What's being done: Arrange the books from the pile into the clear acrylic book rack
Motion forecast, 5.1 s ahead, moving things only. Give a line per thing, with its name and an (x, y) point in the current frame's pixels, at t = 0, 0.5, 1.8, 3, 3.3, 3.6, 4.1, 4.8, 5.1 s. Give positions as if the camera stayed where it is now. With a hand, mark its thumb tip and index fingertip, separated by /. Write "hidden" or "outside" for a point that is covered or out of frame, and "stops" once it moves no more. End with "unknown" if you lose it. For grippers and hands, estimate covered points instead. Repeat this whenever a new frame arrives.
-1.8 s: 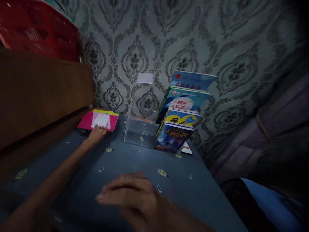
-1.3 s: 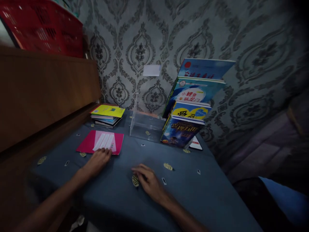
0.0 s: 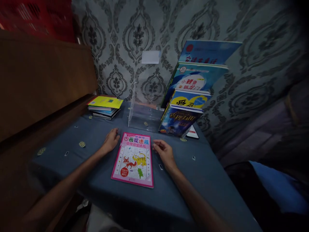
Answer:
left hand: (120, 136)/(121, 133) (119, 139)/(126, 132) (128, 141)/(133, 138) (146, 177)/(156, 179) (146, 189)/(156, 191) (147, 186)/(154, 187) (131, 141)/(137, 140) (121, 132)/(128, 131) (121, 132)/(128, 131)
right hand: (152, 143)/(153, 142) (123, 147)/(117, 142) (150, 139)/(146, 133) (150, 138)/(146, 132) (149, 140)/(146, 134) (149, 141)/(145, 134) (147, 145)/(144, 137) (118, 158)/(113, 152) (115, 181)/(107, 169)

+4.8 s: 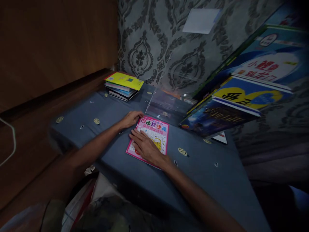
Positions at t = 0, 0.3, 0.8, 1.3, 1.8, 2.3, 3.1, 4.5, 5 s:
pink picture book: (150, 139) (150, 139) (150, 139) (149, 140) (141, 136) (142, 131) (142, 130) (138, 137) (138, 137)
left hand: (138, 117)/(144, 117) (138, 117)/(144, 118) (138, 117)/(144, 118) (141, 118)/(146, 118) (162, 143)/(158, 134) (160, 140)/(157, 137) (160, 137)/(157, 138) (141, 170)/(145, 149) (136, 177)/(144, 159)
right hand: (132, 143)/(127, 136) (126, 165)/(120, 152) (149, 178)/(146, 159) (152, 189)/(149, 171) (133, 185)/(129, 168) (182, 137)/(174, 134) (184, 137)/(180, 129) (163, 138)/(160, 132) (160, 139)/(157, 132)

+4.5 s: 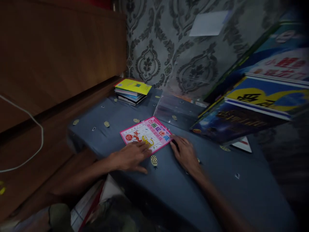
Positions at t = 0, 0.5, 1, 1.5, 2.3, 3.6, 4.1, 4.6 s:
left hand: (147, 174)/(152, 153) (142, 181)/(151, 162) (153, 168)/(154, 159) (154, 169)/(152, 163) (154, 162)/(157, 162) (151, 139)/(152, 127) (151, 130)/(150, 118) (149, 130)/(149, 119)
right hand: (171, 143)/(168, 137) (168, 143)/(165, 137) (165, 133)/(162, 127) (163, 150)/(157, 144) (164, 160)/(156, 154) unknown

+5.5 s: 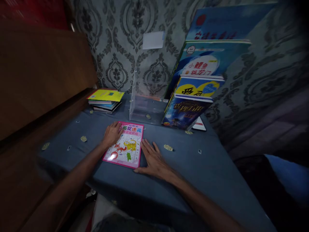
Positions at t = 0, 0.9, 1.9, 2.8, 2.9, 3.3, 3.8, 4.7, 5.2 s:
pink picture book: (126, 144) (129, 142) (149, 152) stops
left hand: (123, 128)/(122, 124) (124, 126)/(123, 124) (130, 157)/(136, 156) (128, 158)/(137, 156) (128, 158)/(138, 156) (133, 148)/(139, 140) (128, 164)/(135, 156) (162, 164)/(170, 160) (155, 185)/(164, 176)
right hand: (133, 172)/(138, 141) (138, 159)/(144, 135) (162, 151)/(154, 149) (151, 139)/(155, 130) (153, 145)/(156, 134) (155, 151)/(156, 137) (155, 151)/(156, 137) (166, 140)/(161, 131) (157, 151)/(156, 139)

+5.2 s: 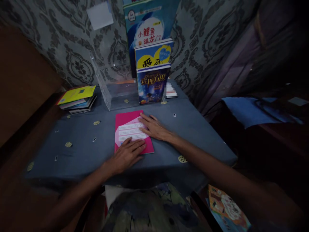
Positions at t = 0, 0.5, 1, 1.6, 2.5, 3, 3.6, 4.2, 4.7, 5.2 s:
pink picture book: (133, 131) (133, 131) (133, 131) (135, 148) (129, 111) (127, 113) (126, 115) (124, 108) stops
left hand: (142, 156)/(148, 147) (135, 155)/(138, 148) (133, 154)/(137, 149) (122, 175)/(130, 156) (109, 108)/(116, 113) unknown
right hand: (139, 129)/(137, 120) (150, 145)/(141, 140) (150, 149)/(142, 142) (157, 170)/(143, 160) (139, 110)/(139, 105) unknown

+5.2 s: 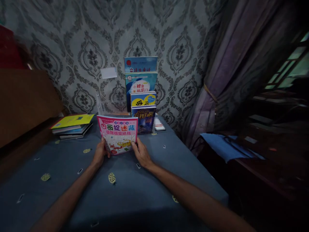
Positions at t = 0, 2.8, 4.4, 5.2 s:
pink picture book: (119, 136) (119, 131) (109, 80) (111, 81)
left hand: (105, 137)/(112, 142) (102, 139)/(104, 136) unknown
right hand: (132, 142)/(131, 144) (130, 126)/(131, 126) (118, 62)/(116, 51) (121, 63)/(117, 62)

